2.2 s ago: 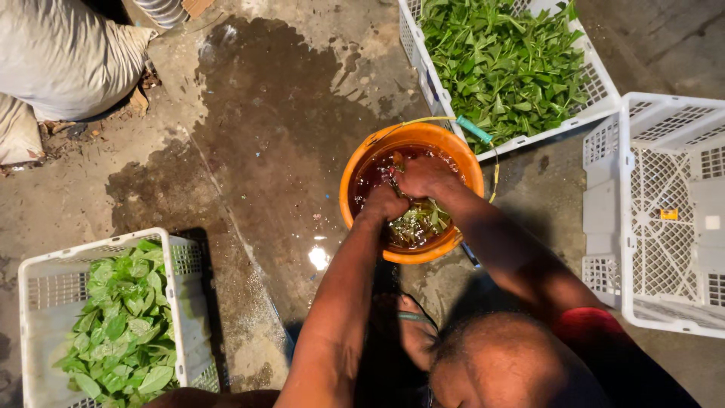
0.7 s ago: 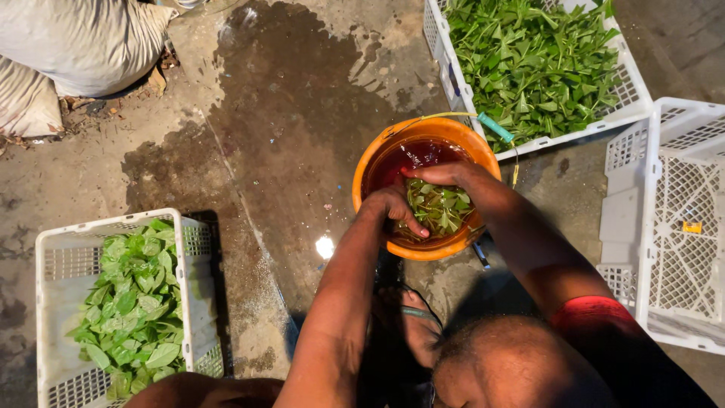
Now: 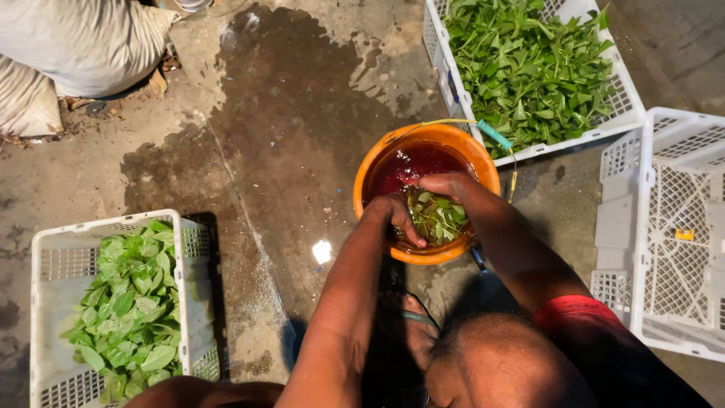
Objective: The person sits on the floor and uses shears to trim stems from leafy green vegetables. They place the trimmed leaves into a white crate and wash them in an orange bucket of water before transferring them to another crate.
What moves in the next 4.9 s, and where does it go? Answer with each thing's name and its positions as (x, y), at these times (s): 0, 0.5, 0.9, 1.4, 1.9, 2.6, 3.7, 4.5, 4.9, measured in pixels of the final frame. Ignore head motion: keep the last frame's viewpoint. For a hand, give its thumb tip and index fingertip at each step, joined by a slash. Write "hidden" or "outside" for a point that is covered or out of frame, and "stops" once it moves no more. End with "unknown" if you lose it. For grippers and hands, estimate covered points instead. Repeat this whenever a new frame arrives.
large bunch of green leafy cuttings: (436, 216) (437, 217) (439, 217) (439, 214) (452, 191) (467, 188) (457, 196) stops
left hand: (420, 245)/(414, 226) (423, 244)/(408, 211) (430, 245)/(399, 188) (431, 234)/(403, 178) (436, 205)/(418, 141) (442, 194)/(432, 131) (432, 200)/(425, 140) (432, 202)/(426, 146) (434, 198)/(426, 140)
right hand: (405, 179)/(406, 196) (405, 179)/(401, 191) (403, 180)/(400, 194) (411, 168)/(404, 188) (428, 137)/(417, 156) (441, 124)/(427, 139) unknown

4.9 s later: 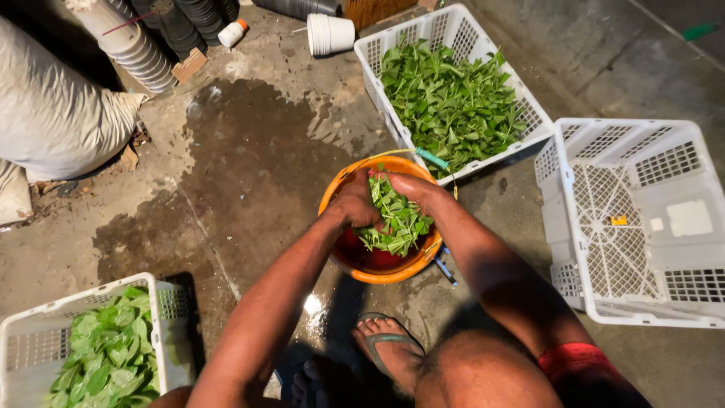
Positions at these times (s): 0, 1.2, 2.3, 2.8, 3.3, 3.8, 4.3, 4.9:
large bunch of green leafy cuttings: (394, 218) (395, 215) (397, 217) (484, 208) (632, 255) (610, 273) stops
left hand: (380, 226)/(367, 177) (379, 223)/(368, 170) (383, 223)/(384, 171) (470, 201)/(478, 147) (605, 270)/(629, 205) (591, 243)/(606, 217) (400, 166)/(399, 156) (349, 211)/(349, 205)
right hand: (374, 172)/(366, 187) (374, 170)/(366, 167) (388, 169)/(381, 165) (484, 157)/(468, 165) (629, 229)/(616, 229) (603, 254)/(626, 232) (665, 221)/(655, 228) (401, 208)/(412, 180)

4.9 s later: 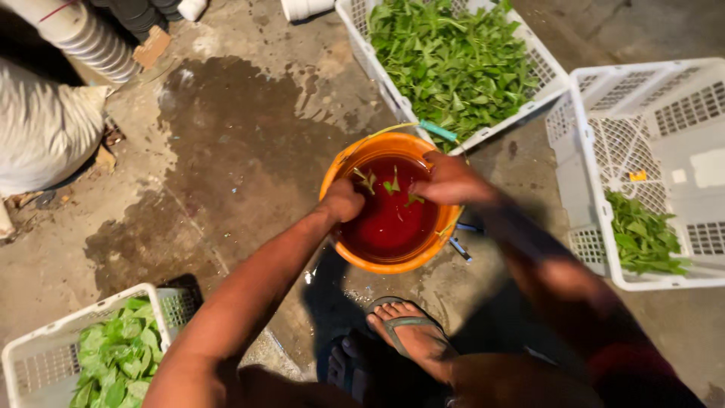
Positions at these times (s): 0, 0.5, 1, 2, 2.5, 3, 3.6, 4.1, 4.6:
small handful of green sprigs: (390, 186) (387, 185) (384, 185) (380, 209) (386, 176) (393, 180) (614, 149) hidden hidden
left hand: (359, 197)/(359, 190) (368, 169)/(376, 177) (348, 148)/(371, 163) (356, 169)/(360, 192) (343, 139)/(369, 164) (352, 147)/(373, 166) (367, 154)/(377, 169) (360, 172)/(352, 170) (320, 178)/(306, 169)
right hand: (415, 189)/(424, 157) (367, 203)/(361, 176) (379, 182)/(376, 171) (366, 187)/(366, 185) (385, 162)/(373, 158) (389, 170)/(385, 166) (611, 145)/(618, 137) (566, 163)/(577, 150) (427, 136)/(441, 118)

